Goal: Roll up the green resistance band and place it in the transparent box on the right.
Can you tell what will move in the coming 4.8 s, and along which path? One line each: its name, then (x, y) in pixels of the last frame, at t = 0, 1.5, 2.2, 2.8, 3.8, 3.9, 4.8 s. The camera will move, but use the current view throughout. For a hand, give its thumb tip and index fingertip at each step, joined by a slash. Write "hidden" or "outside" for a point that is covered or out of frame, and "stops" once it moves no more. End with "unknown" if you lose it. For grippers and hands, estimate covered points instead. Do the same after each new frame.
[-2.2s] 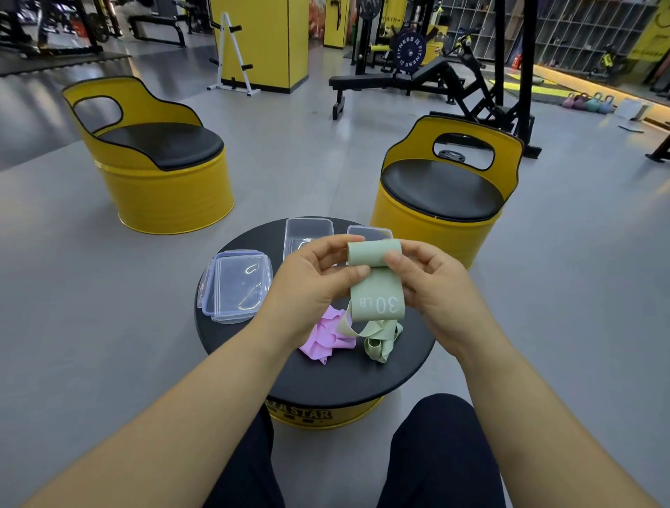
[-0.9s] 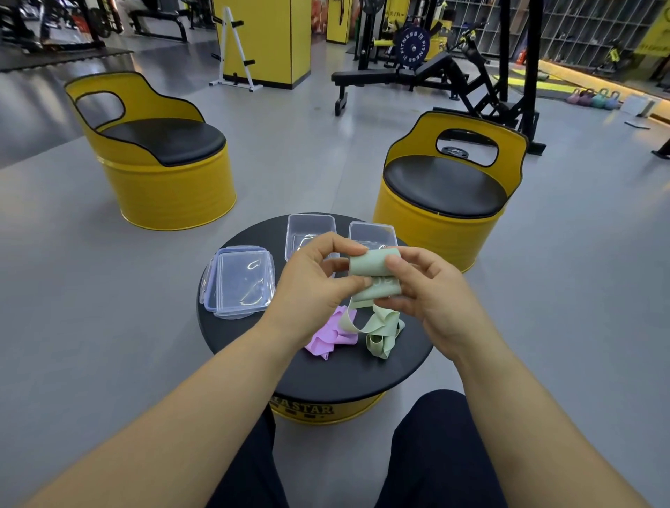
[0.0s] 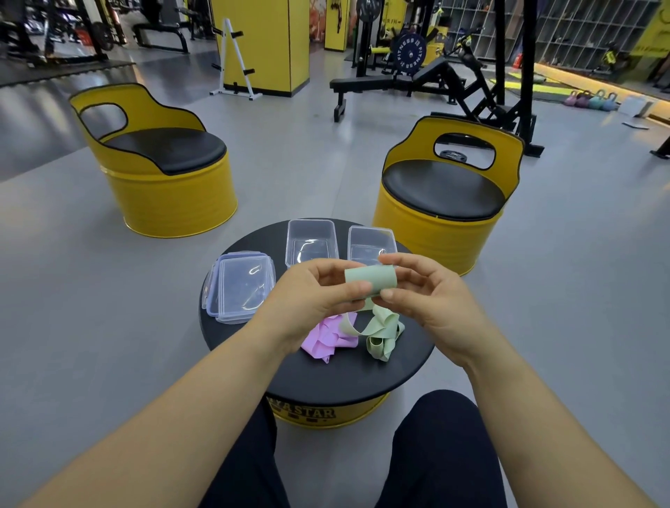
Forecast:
green resistance band: (371, 279) (365, 275) (361, 271) (379, 236) (360, 276) stops
left hand: (370, 288)/(369, 272) (369, 280)/(370, 265) (354, 272)/(353, 270) (354, 247)/(354, 247) (351, 278)/(351, 277) stops
right hand: (380, 295)/(376, 262) (368, 275)/(369, 265) (361, 272)/(357, 263) (380, 235)/(380, 228) (361, 276)/(353, 268) stops

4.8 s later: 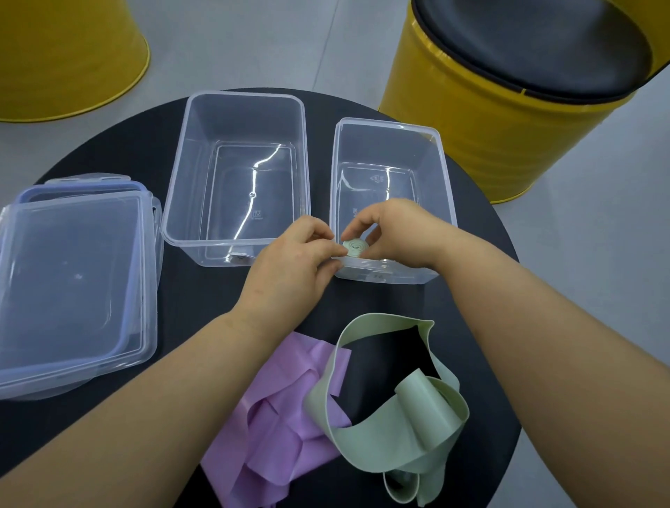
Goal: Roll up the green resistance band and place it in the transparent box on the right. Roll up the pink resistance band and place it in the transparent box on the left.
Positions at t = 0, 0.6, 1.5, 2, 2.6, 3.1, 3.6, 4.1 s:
green resistance band: (388, 425) (388, 425) (388, 425) (388, 425) (388, 425) (388, 425) (411, 403) (347, 349)
green resistance band: (414, 482) (414, 482) (414, 482) (414, 482) (414, 482) (414, 482) (414, 482) (410, 397)
left hand: (336, 265)/(339, 255) (338, 264)/(340, 253) (337, 263)/(337, 249) (338, 262)/(339, 248) (341, 257)/(340, 251) (349, 308)/(358, 304) (371, 425)/(370, 422) (318, 309)/(338, 328)
right hand: (352, 257)/(339, 241) (348, 258)/(347, 237) (352, 245)/(355, 245) (357, 239)/(358, 243) (360, 231)/(362, 238) (402, 293)/(400, 289) (451, 383)/(441, 360) (379, 436)/(396, 326)

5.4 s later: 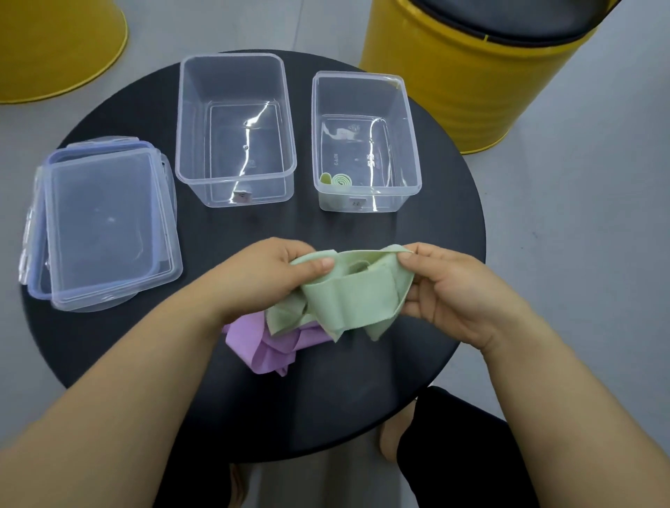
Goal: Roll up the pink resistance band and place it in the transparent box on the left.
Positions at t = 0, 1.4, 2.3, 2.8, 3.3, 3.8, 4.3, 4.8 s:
green resistance band: (335, 290) (302, 279) (324, 280) (319, 269) hidden hidden hidden hidden
green resistance band: (383, 304) (421, 299) stops
left hand: (336, 258)/(324, 284) (321, 205)/(341, 240) (246, 280)/(253, 279) (302, 202)/(316, 216) unknown
right hand: (392, 255)/(379, 260) (312, 296)/(324, 223) (392, 243)/(387, 215) (337, 277)/(330, 209) unknown

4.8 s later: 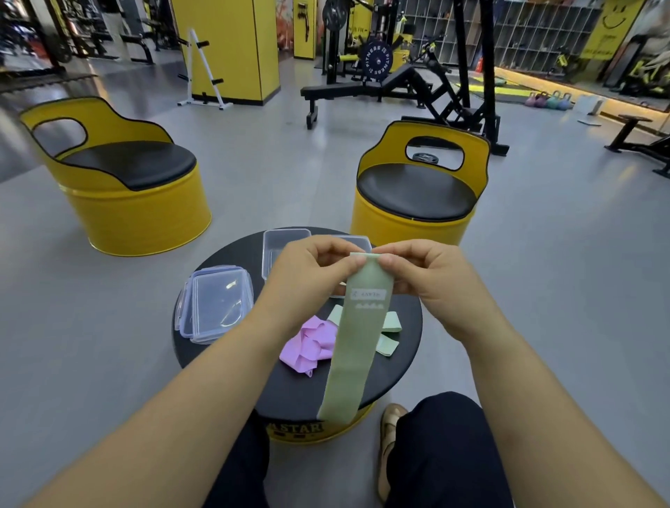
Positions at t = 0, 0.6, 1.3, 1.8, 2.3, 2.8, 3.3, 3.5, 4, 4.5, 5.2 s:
green resistance band: (359, 330) (358, 319) (348, 317) (346, 342) (345, 320) (356, 334) (350, 325) (344, 331) stops
left hand: (363, 259)/(368, 258) (359, 264)/(368, 263) (348, 263)/(367, 262) (357, 274)/(359, 268) (364, 262)/(369, 255) (360, 268)/(363, 258) (357, 271)/(360, 259) (353, 266)/(361, 254) (356, 273)/(358, 266) (351, 277)/(359, 262) (354, 271)/(350, 264)
right hand: (378, 256)/(369, 254) (376, 264)/(367, 256) (370, 267)/(368, 260) (367, 272)/(360, 266) (363, 257)/(359, 261) (360, 266)/(356, 261) (363, 267)/(359, 257) (364, 266)/(360, 255) (357, 274)/(358, 262) (358, 274)/(358, 247) (360, 274)/(358, 257)

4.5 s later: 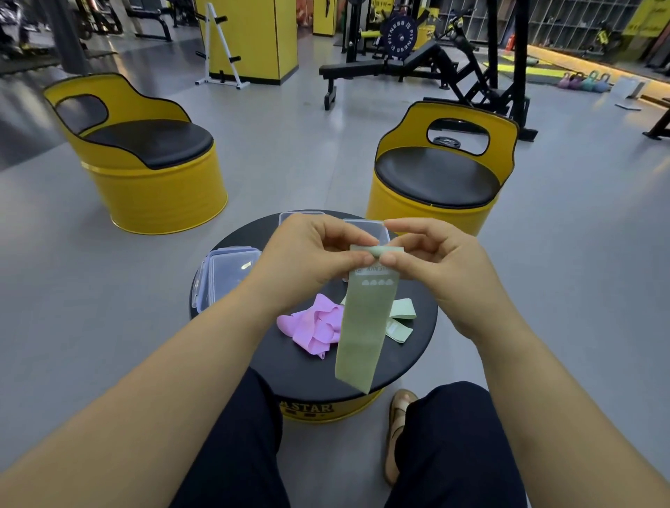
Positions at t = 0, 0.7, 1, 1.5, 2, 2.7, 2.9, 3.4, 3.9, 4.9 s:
green resistance band: (367, 316) (365, 314) (359, 311) (367, 313) (350, 316) (343, 328) (344, 326) (341, 324) (345, 327) (344, 317)
left hand: (372, 260)/(382, 244) (376, 254)/(371, 246) (371, 254)/(369, 243) (369, 263)/(367, 249) (363, 289)/(370, 274) (361, 289)/(376, 308) (368, 294)/(379, 312) (384, 307)/(385, 305) (404, 309)/(391, 312) (384, 272)/(380, 284)
right hand: (379, 257)/(380, 229) (381, 257)/(380, 239) (375, 263)/(378, 245) (382, 268)/(377, 250) (375, 309)/(356, 256) (364, 336)/(340, 272) (370, 339)/(340, 272) (377, 320)/(358, 262) (381, 341)/(356, 254) (369, 290)/(374, 253)

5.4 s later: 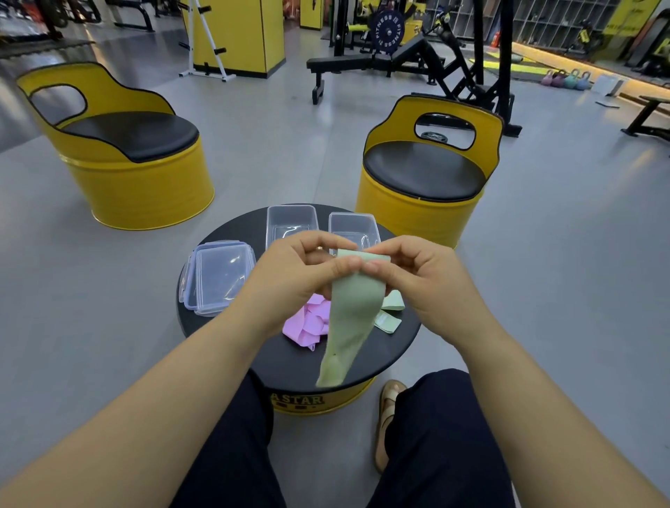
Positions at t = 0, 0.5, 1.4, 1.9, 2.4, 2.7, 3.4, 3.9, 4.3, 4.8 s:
green resistance band: (354, 307) (352, 316) (357, 306) (364, 307) (354, 283) (360, 308) (346, 298) (343, 298) (331, 313) (337, 323)
left hand: (365, 262)/(360, 257) (362, 261)/(359, 247) (362, 262)/(364, 242) (369, 254)/(365, 247) (358, 266)/(358, 242) (360, 277)/(364, 243) (348, 272)/(348, 245) (356, 268)/(354, 258) (355, 289)/(379, 286) (358, 325)/(367, 316)
right hand: (363, 263)/(359, 259) (373, 249)/(367, 246) (377, 247)/(369, 229) (368, 259)/(368, 242) (375, 254)/(363, 239) (367, 260)/(362, 248) (363, 261)/(359, 247) (355, 279)/(367, 256) (354, 326)/(321, 262) (382, 330)/(338, 268)

